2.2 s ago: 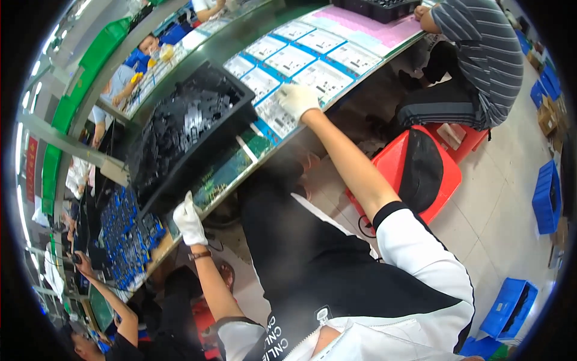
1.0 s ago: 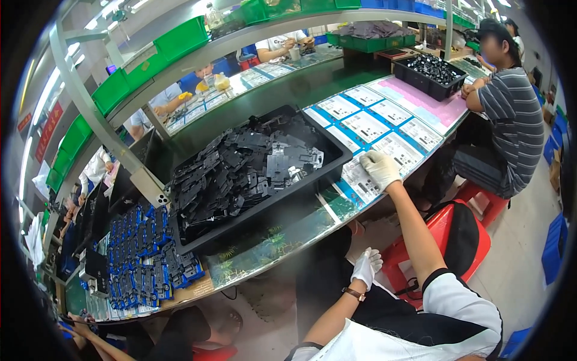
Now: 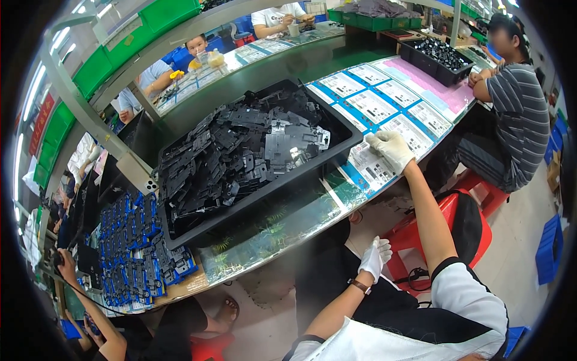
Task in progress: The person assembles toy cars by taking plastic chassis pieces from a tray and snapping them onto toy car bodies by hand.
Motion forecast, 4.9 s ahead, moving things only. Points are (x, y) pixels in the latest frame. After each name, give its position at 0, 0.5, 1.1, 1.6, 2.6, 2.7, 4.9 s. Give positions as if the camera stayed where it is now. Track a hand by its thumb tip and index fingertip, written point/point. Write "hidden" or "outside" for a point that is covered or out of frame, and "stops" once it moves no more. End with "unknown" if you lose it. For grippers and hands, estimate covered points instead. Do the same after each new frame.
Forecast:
left hand: (376, 238)/(386, 242) (366, 238)/(382, 242) (355, 238)/(376, 239) (371, 238)/(382, 242) stops
right hand: (367, 139)/(372, 150) (374, 135)/(372, 131) (375, 136)/(374, 130) (376, 137)/(375, 135) stops

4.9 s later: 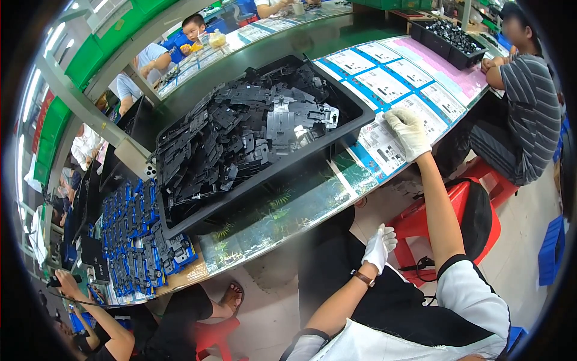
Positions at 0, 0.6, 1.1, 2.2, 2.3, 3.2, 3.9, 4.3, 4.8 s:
left hand: (380, 226)/(390, 231) (380, 226)/(390, 230) (380, 226)/(391, 231) (380, 226)/(390, 231) (380, 226)/(391, 230) (379, 221)/(384, 227) outside outside outside
right hand: (389, 116)/(386, 118) (388, 118)/(385, 119) (388, 118)/(385, 118) (388, 118)/(385, 118) (389, 117)/(385, 118) (408, 112)/(405, 105) (413, 138)/(407, 124) outside/(235, 342) outside/(219, 342)

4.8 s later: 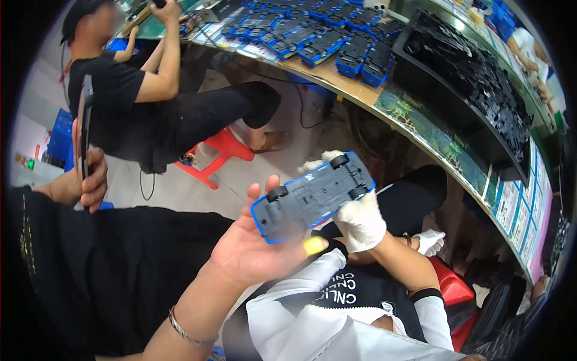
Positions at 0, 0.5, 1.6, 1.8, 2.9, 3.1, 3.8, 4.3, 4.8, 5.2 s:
blue toy car with black chassis: (313, 197) (459, 232) (458, 215) (458, 221) (453, 232) (454, 233) (451, 232) (446, 233) (445, 224) (442, 217)
left hand: (248, 198)/(282, 175) (452, 215)/(462, 224) (450, 195)/(465, 207) (456, 198)/(465, 210) (451, 212)/(451, 220) (455, 212)/(457, 224) (451, 210)/(455, 223) (447, 211)/(452, 225) (446, 202)/(453, 219) (440, 198)/(449, 205)
right hand: (335, 215)/(323, 155) (461, 248)/(472, 207) (442, 228)/(473, 211) (456, 220)/(484, 207) (459, 221)/(477, 222) (459, 221)/(475, 218) (463, 223)/(476, 210) (457, 227)/(469, 221) (474, 227)/(477, 221) (438, 235)/(451, 224)

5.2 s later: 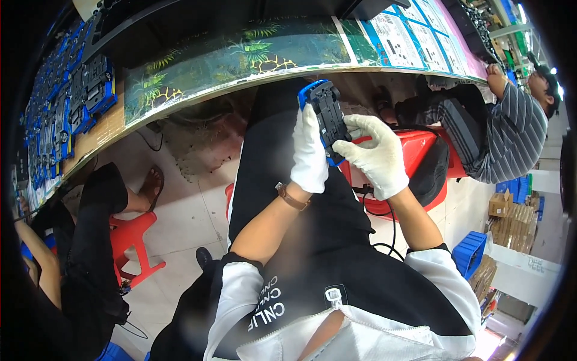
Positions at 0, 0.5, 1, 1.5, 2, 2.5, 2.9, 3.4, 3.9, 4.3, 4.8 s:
blue toy car with black chassis: (326, 122) (335, 129) (341, 131) (336, 125) (324, 116) (322, 117) (314, 116) (350, 135) (360, 141) (345, 122) (335, 120)
left hand: (303, 106)/(325, 98) (308, 107)/(336, 106) (318, 104)/(340, 105) (321, 105)/(339, 104) (314, 110)/(321, 104) (314, 108)/(320, 103) (279, 101)/(321, 101) (282, 107)/(338, 99) (351, 118)/(370, 132) (326, 110)/(346, 109) (310, 109)/(338, 107)
right hand: (339, 146)/(343, 120) (341, 144)/(353, 139) (349, 143)/(359, 142) (345, 137)/(353, 116) (334, 137)/(342, 112) (334, 131)/(340, 111) (338, 165)/(353, 128) (368, 149)/(370, 112) (387, 121)/(382, 96) (340, 140)/(362, 109) (331, 136)/(354, 104)

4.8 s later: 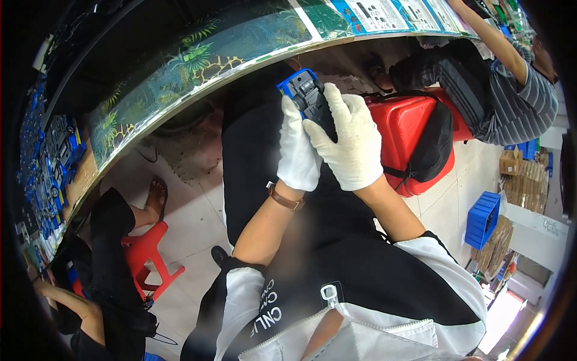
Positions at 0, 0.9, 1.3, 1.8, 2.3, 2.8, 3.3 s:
blue toy car with black chassis: (311, 106) (304, 112) (310, 117) (309, 116) (310, 122) (307, 127) (308, 132)
left hand: (280, 101)/(315, 91) (257, 105)/(303, 85) (269, 103)/(307, 91) (265, 103)/(304, 86) (304, 103)/(301, 88) (265, 96)/(303, 98) (269, 103)/(301, 106)
right hand: (310, 125)/(330, 85) (305, 134)/(314, 102) (305, 129)/(314, 101) (303, 131)/(319, 99) (312, 130)/(319, 109) (316, 129)/(321, 123) (313, 134)/(315, 126)

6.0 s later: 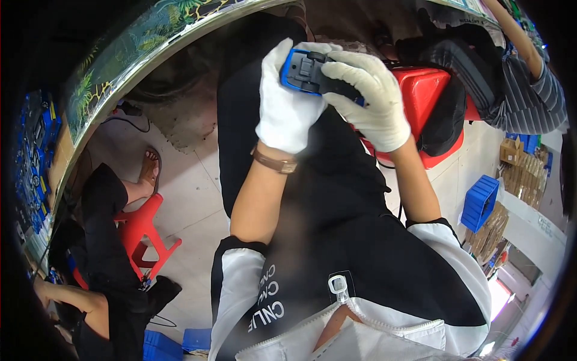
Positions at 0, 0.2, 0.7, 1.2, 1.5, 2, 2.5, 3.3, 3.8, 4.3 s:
blue toy car with black chassis: (322, 78) (345, 89) (340, 57) (328, 50) (334, 50) (326, 57) (332, 67) (336, 73) (336, 65) (320, 61)
left hand: (272, 42)/(318, 42) (312, 48)/(350, 57) (321, 53)/(347, 43) (310, 53)/(328, 38) (324, 57)/(332, 38) (297, 48)/(329, 45) (307, 52)/(328, 52) (318, 58)/(331, 55) (306, 51)/(325, 48) (294, 44)/(318, 47)
right hand: (330, 96)/(329, 69) (362, 104)/(355, 81) (382, 83)/(388, 68) (332, 93)/(358, 59) (335, 89)/(357, 64) (336, 81)/(348, 69) (329, 106)/(339, 84) (338, 98)/(335, 90) (344, 85)/(344, 78) (340, 108)/(346, 90)

